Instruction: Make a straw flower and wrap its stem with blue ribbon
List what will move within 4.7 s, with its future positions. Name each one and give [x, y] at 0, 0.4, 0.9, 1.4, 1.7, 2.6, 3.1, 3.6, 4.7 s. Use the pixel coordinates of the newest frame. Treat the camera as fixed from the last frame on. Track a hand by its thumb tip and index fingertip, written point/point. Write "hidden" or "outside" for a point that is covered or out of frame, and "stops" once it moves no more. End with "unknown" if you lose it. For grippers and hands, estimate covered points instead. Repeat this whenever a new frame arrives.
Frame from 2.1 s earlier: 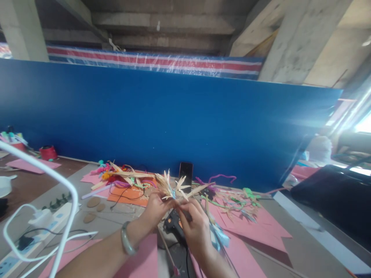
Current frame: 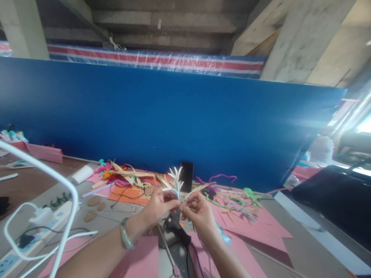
straw flower sprig with blue-wrapped stem: [176, 188] [175, 188] [176, 191] [176, 189] [178, 192] [178, 192] [179, 188] [180, 188] [190, 186]
left hand: [181, 202]/[178, 202] [182, 201]/[177, 202] [186, 206]/[180, 209] [183, 203]/[178, 203] [186, 207]/[183, 206] [182, 203]/[178, 207] [183, 202]/[176, 202] [179, 195]/[176, 199] [183, 199]/[181, 206]
right hand: [180, 204]/[190, 202] [180, 202]/[185, 197] [181, 205]/[186, 201] [179, 203]/[184, 203] [180, 206]/[181, 204] [181, 209]/[181, 214] [180, 207]/[176, 210] [178, 204]/[178, 211] [185, 199]/[185, 204]

